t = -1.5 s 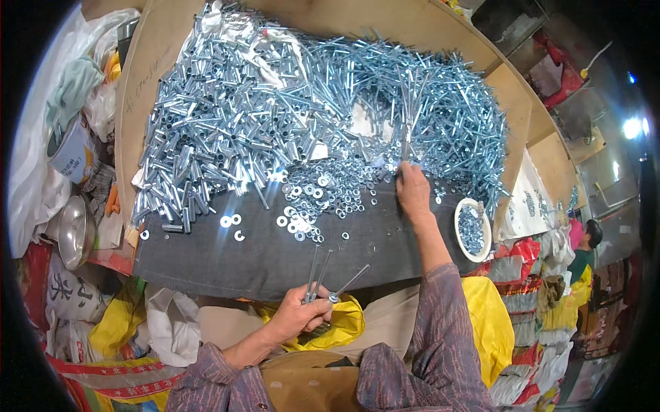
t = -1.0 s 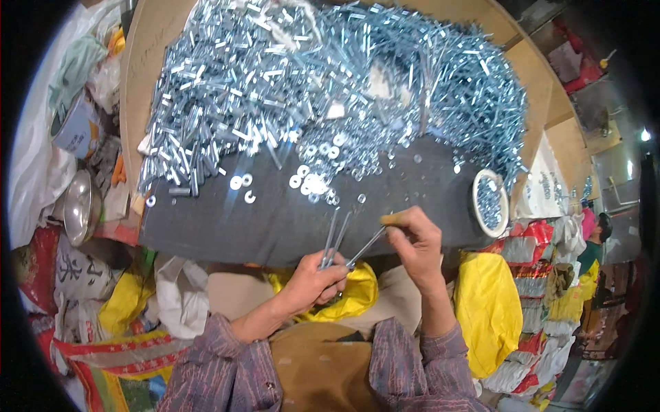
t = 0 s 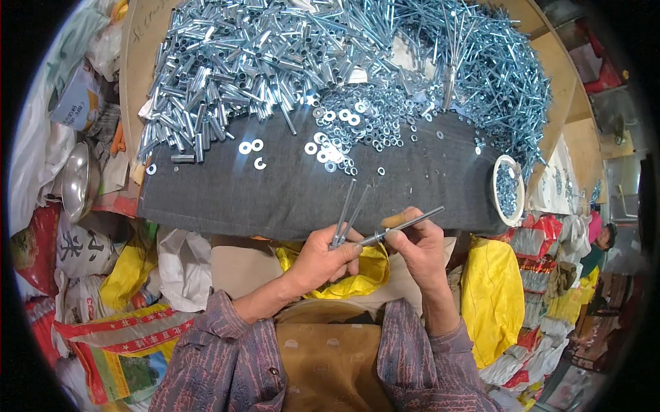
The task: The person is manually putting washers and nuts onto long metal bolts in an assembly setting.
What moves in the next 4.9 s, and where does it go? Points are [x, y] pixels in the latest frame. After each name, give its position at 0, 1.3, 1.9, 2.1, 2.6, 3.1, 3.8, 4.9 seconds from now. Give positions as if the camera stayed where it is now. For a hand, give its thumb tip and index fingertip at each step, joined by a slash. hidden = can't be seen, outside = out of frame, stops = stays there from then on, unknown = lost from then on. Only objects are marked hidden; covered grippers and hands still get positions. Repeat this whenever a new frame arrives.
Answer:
long metal bolt with sleeve: [393, 230] [394, 230] [390, 234] [367, 254] hidden hidden hidden hidden
long metal bolt with sleeve: [350, 222] [341, 214] [362, 232] [354, 220] [358, 220] [362, 222] [369, 230] [372, 232]
long metal bolt with sleeve: [342, 217] [334, 211] [357, 232] [349, 216] [347, 214] [340, 210] [346, 212] [349, 213]
left hand: [360, 246]/[362, 245] [354, 241]/[354, 242] [358, 250]/[353, 241] [357, 243]/[359, 230] [350, 237]/[353, 237] [348, 232]/[351, 232] [353, 240]/[355, 245] [355, 241]/[353, 246]
right hand: [388, 235]/[388, 229] [392, 244]/[389, 233] [382, 237]/[381, 233] [398, 242]/[389, 222] [440, 131]/[445, 128] [413, 136]/[420, 135] [395, 207]/[397, 203] [416, 194]/[414, 187]

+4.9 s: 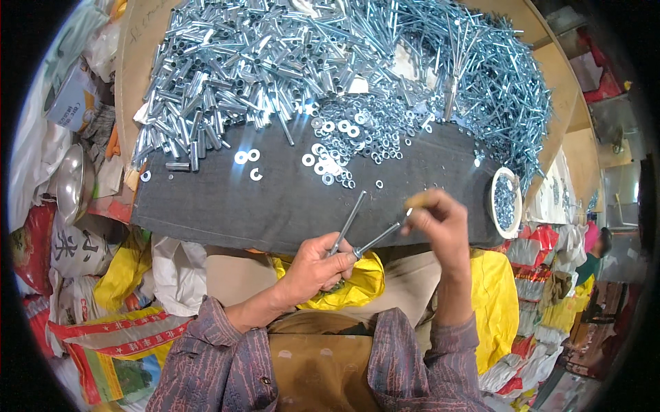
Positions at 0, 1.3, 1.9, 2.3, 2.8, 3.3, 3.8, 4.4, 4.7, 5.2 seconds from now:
long metal bolt with sleeve: [368, 246] [391, 244] [378, 226] [390, 240] hidden hidden hidden hidden hidden hidden
long metal bolt with sleeve: [345, 227] [343, 231] [330, 226] [347, 239] [360, 242] [354, 238] [358, 240] stops
right hand: [414, 210]/[412, 202] [401, 242]/[401, 221] [408, 229]/[403, 208] [375, 248]/[373, 233] [410, 184]/[414, 161] [415, 156]/[420, 151] [424, 150]/[423, 140] [428, 153]/[428, 146] [428, 151]/[429, 144] [394, 215]/[389, 211]

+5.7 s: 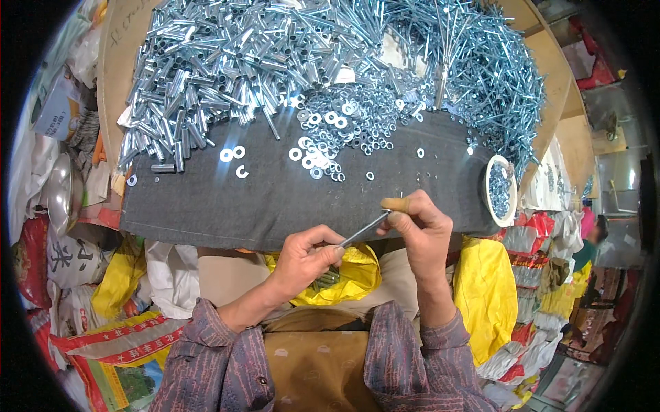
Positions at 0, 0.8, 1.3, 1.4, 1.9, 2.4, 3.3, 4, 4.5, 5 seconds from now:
long metal bolt with sleeve: [355, 236] [349, 243] [362, 252] [364, 256] [403, 279] [409, 268] [399, 251] [317, 276] hidden hidden
left hand: [342, 250]/[343, 247] [339, 255]/[341, 254] [345, 262]/[347, 263] [346, 267]/[347, 268] [392, 290]/[391, 265] [392, 277]/[384, 282] [385, 266]/[379, 280] [263, 258]/[243, 252] [292, 279]/[288, 260] [307, 279]/[295, 266]
right hand: [388, 215]/[385, 207] [453, 119]/[457, 118] [387, 234]/[382, 225] [403, 238]/[399, 230] [403, 284]/[401, 273] [403, 273]/[401, 263] [421, 264]/[417, 242] [344, 279]/[344, 264] [373, 267]/[378, 254] unknown

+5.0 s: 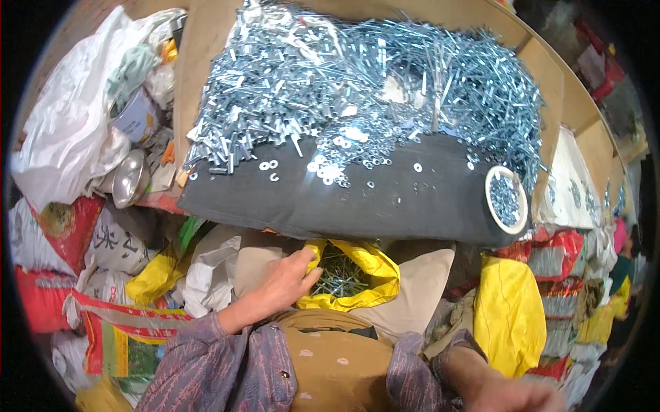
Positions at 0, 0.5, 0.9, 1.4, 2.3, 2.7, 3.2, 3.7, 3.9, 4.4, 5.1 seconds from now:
bunch of long metal bolts: hidden hidden [367, 67] [364, 63] [383, 75] [414, 84] [432, 126] [418, 140] [437, 144] [443, 147] [454, 153]
left hand: [318, 271]/[309, 259] [307, 182]/[305, 176] [309, 189]/[307, 182] [312, 191]/[310, 183] [316, 189]/[313, 182] [313, 189]/[310, 180] [321, 174]/[319, 169] [403, 123]/[403, 124] [381, 103]/[381, 105] [415, 182]/[419, 157] [407, 129]/[409, 128]

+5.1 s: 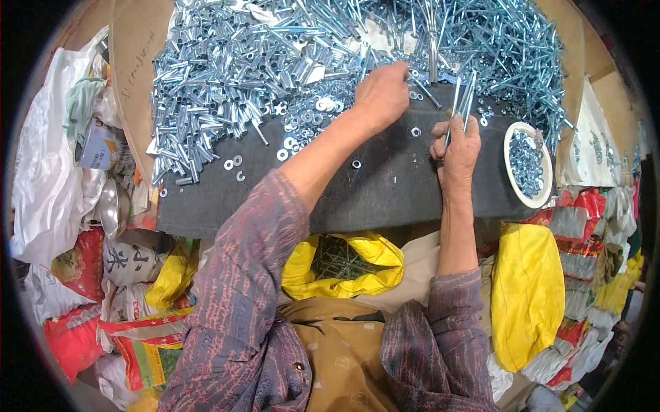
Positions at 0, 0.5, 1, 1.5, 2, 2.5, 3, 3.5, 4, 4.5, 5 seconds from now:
bunch of long metal bolts: [462, 110] [423, 129] [409, 135] [416, 115] [408, 113] [384, 132] [378, 135] [352, 149] [342, 155] [343, 165] [344, 122]
small bunch of bolts and sleeves: hidden hidden [395, 160] [341, 118] [325, 51] [315, 74] [334, 92] [305, 106] [292, 111] [296, 128] [281, 122]
left hand: [398, 83]/[400, 81] [387, 110]/[389, 113] [377, 129]/[374, 135] [348, 103]/[355, 115] [334, 75]/[333, 70] [334, 78]/[335, 84] [342, 107]/[346, 114] [312, 128]/[308, 134] [299, 127]/[303, 133] [300, 144]/[304, 150] [313, 128]/[323, 143]
right hand: [459, 116]/[452, 117] [422, 148]/[416, 146] [411, 150]/[403, 149] [416, 112]/[406, 112] [413, 127]/[400, 127] [389, 145]/[378, 144] [387, 150]/[372, 149] [367, 160]/[356, 162] [359, 166]/[352, 164] [356, 174]/[350, 177] [343, 134]/[336, 141]

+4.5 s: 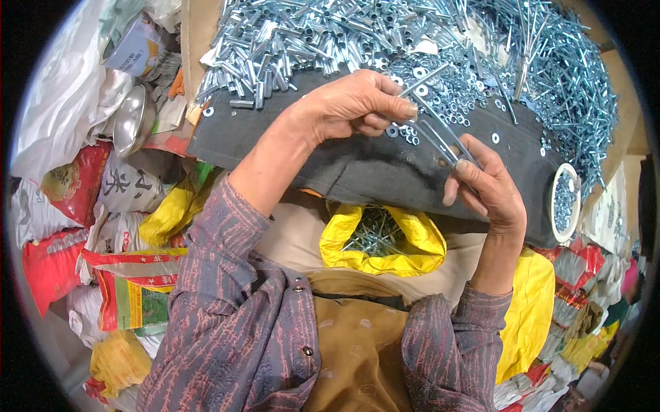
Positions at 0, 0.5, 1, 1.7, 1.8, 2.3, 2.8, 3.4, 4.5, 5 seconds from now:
bunch of long metal bolts: [447, 143] [456, 103] [439, 128] [480, 123] [477, 124] [450, 138] [453, 140] [437, 141] [462, 128] [469, 138]
small bunch of bolts and sleeves: [412, 89] [400, 76] [376, 52] [358, 32] [360, 34] [372, 39] [392, 57] [367, 70] [387, 132] [354, 29]
left hand: [414, 106]/[409, 113] [438, 97]/[437, 115] [404, 69]/[407, 84] [367, 57]/[345, 53] [358, 56]/[337, 50] [353, 53]/[342, 47] [373, 63]/[366, 56] [387, 85]/[386, 101] [422, 144]/[415, 152] [357, 55]/[340, 56]
right hand: [460, 157]/[447, 157] [453, 114]/[441, 117] [454, 143]/[443, 147] [488, 121]/[469, 124] [485, 124]/[467, 128] [453, 136]/[437, 143] [454, 139]/[439, 145] [430, 150]/[419, 134] [441, 131]/[425, 124] [452, 134]/[435, 125]

